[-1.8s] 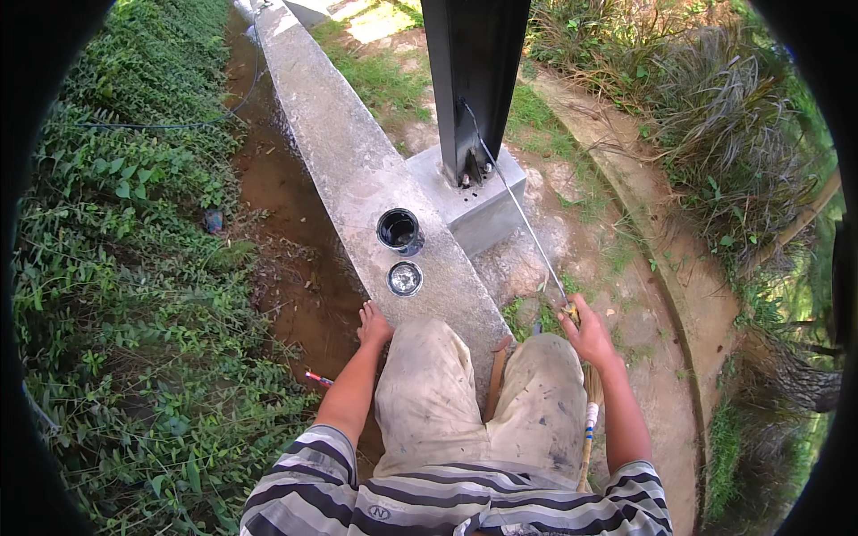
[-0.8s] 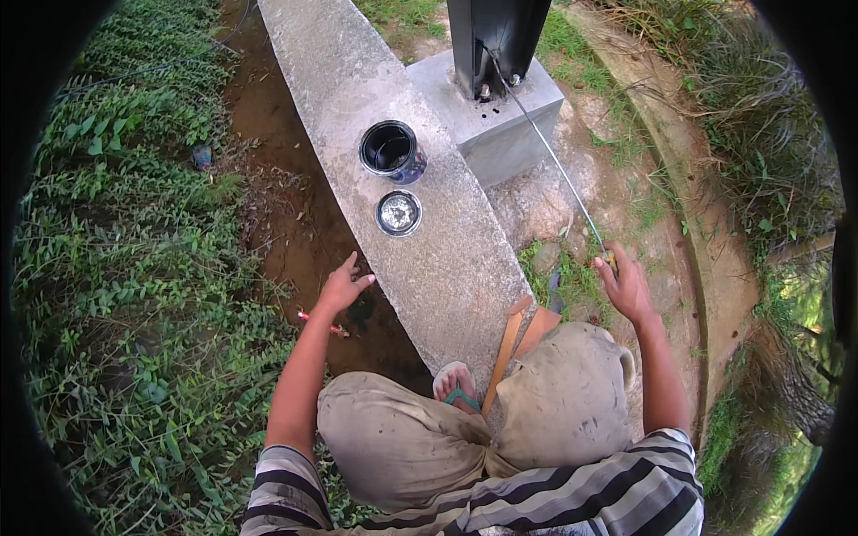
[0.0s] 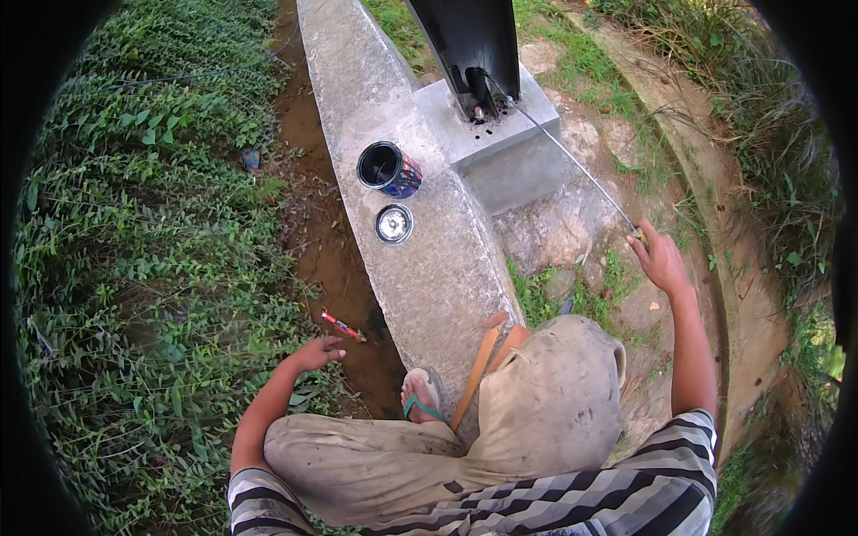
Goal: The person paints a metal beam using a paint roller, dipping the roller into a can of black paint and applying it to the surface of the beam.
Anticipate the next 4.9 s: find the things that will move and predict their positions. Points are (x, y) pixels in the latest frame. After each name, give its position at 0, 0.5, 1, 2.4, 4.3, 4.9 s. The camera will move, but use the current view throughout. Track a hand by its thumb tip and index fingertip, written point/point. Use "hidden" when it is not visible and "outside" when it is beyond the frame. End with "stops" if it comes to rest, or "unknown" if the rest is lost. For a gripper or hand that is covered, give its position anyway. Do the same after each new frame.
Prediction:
long-handled paint roller: (570, 157) (569, 156) (565, 158) (554, 175) (547, 183) (544, 178)
left hand: (343, 354)/(340, 339) (341, 348)/(334, 335) (349, 351)/(345, 335) (357, 341)/(353, 325) stops
right hand: (630, 236)/(638, 222) (637, 226)/(645, 213) (629, 231)/(638, 218) (604, 282)/(616, 271) (579, 290)/(592, 281) (571, 284)/(584, 272)

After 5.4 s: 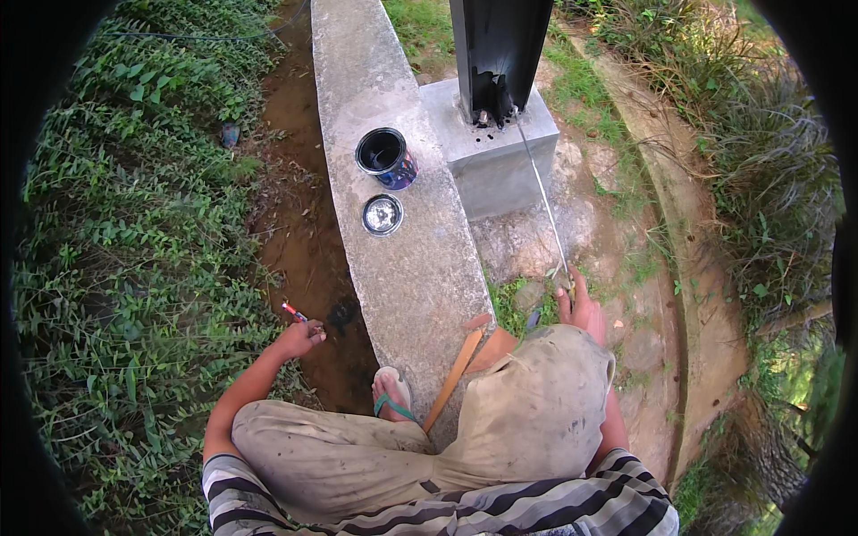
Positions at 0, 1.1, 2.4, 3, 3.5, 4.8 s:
long-handled paint roller: (542, 192) (510, 196) (556, 202) (551, 202) (556, 204) (539, 207)
right hand: (562, 295)/(573, 270) (511, 292)/(525, 252) (558, 314)/(569, 277) (553, 310)/(562, 273) (549, 307)/(558, 272) (537, 321)/(547, 285)

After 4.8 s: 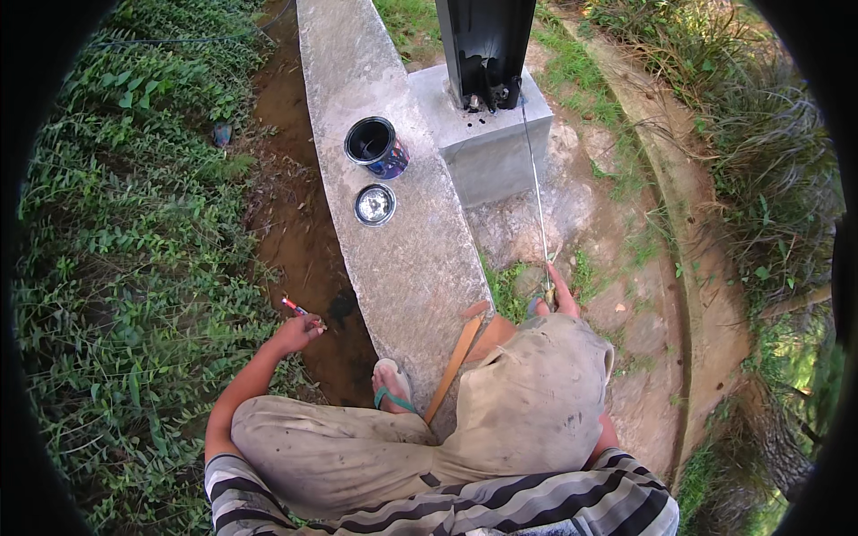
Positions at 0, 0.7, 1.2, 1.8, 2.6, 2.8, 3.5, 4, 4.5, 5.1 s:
long-handled paint roller: (538, 192) (552, 195) (531, 198) (537, 186) (521, 204) (511, 182) (499, 194) (517, 192) (503, 207) (506, 205)
right hand: (539, 308)/(548, 272) (544, 305)/(557, 266) (537, 305)/(542, 268) (547, 286)/(553, 250) (535, 319)/(539, 282) (526, 295)/(530, 253) (522, 304)/(522, 261) (533, 307)/(536, 267) stops

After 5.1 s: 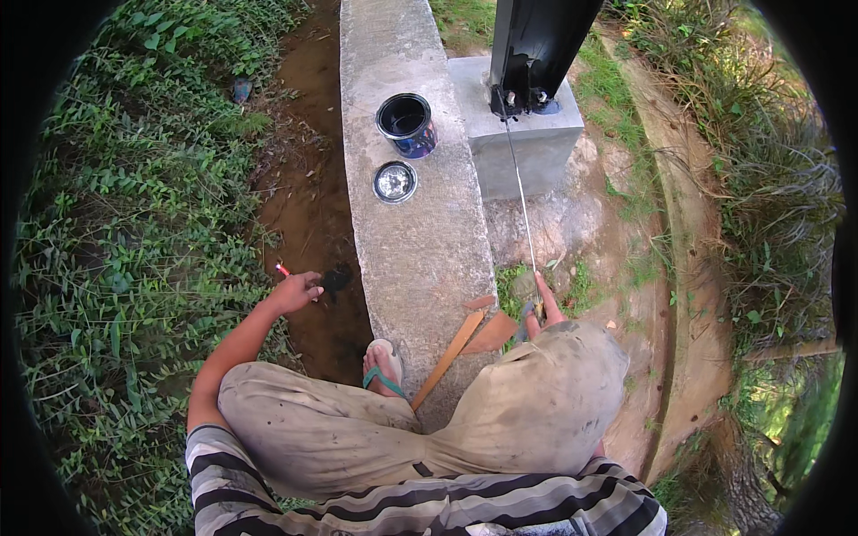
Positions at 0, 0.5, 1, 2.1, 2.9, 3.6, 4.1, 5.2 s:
long-handled paint roller: (523, 204) (546, 197) (545, 202) (528, 199) (532, 209) (532, 203) (536, 207) (490, 184)
left hand: (323, 293)/(320, 278) (323, 296)/(319, 282) (322, 294)/(319, 280) (322, 303)/(318, 289) (320, 300)/(320, 286) (308, 292)/(297, 284) (326, 319)/(313, 314) (359, 361)/(353, 360)
right hand: (533, 308)/(541, 270) (544, 310)/(556, 269) (541, 318)/(552, 278) (531, 310)/(540, 271) (524, 316)/(539, 276) (502, 292)/(516, 245) (514, 295)/(529, 253) (590, 291)/(566, 243)

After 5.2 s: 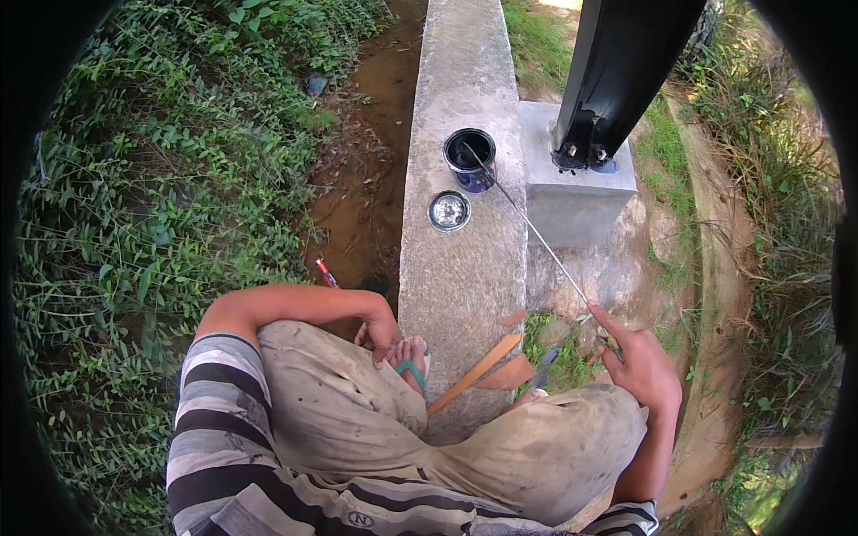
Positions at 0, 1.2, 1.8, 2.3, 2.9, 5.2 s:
long-handled paint roller: (536, 233) (551, 206) (553, 205) (545, 224) (538, 223) (543, 162)
left hand: (377, 370)/(372, 368) (380, 371)/(378, 370) (382, 372)/(379, 370) (380, 370)/(382, 368) (379, 368)/(382, 367) (469, 363)/(469, 358)
right hand: (608, 350)/(595, 302) (649, 321)/(626, 268) (653, 315)/(626, 267) (641, 322)/(619, 277) (636, 338)/(616, 289) (677, 180)/(658, 166)

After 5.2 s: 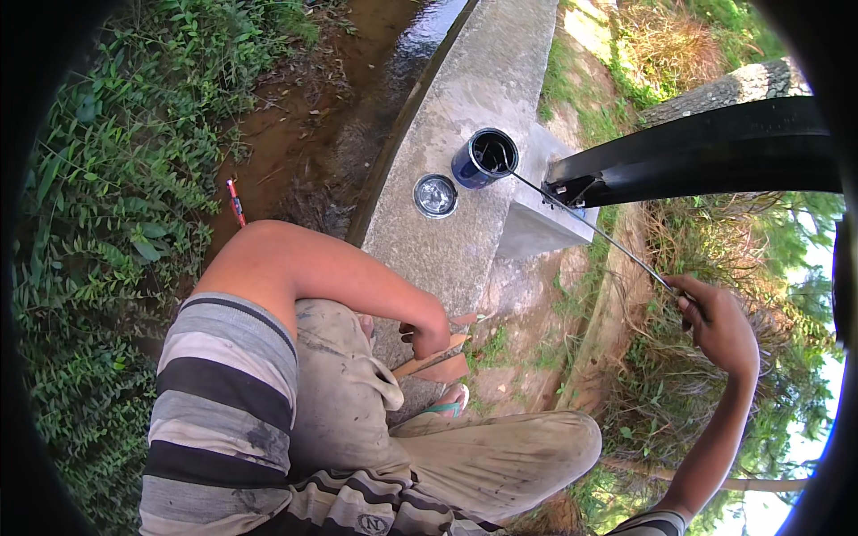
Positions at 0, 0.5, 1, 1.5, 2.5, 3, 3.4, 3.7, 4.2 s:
long-handled paint roller: (590, 225) (592, 219) (591, 225) (587, 225) (568, 254) (558, 245) (566, 250) (569, 241) (537, 225)
left hand: (415, 354)/(409, 346) (414, 355)/(409, 347) (412, 356)/(409, 350) (411, 356)/(410, 351) (399, 346)/(391, 336) (397, 344)/(391, 336) (397, 344)/(392, 335) (458, 365)/(453, 355) (469, 508)/(477, 510)
right hand: (681, 301)/(671, 282) (684, 305)/(675, 283) (680, 322)/(673, 298) (676, 323)/(668, 297) (609, 365)/(607, 336) (598, 354)/(598, 322) (622, 356)/(618, 324) (630, 347)/(614, 304) (582, 306)/(579, 282)

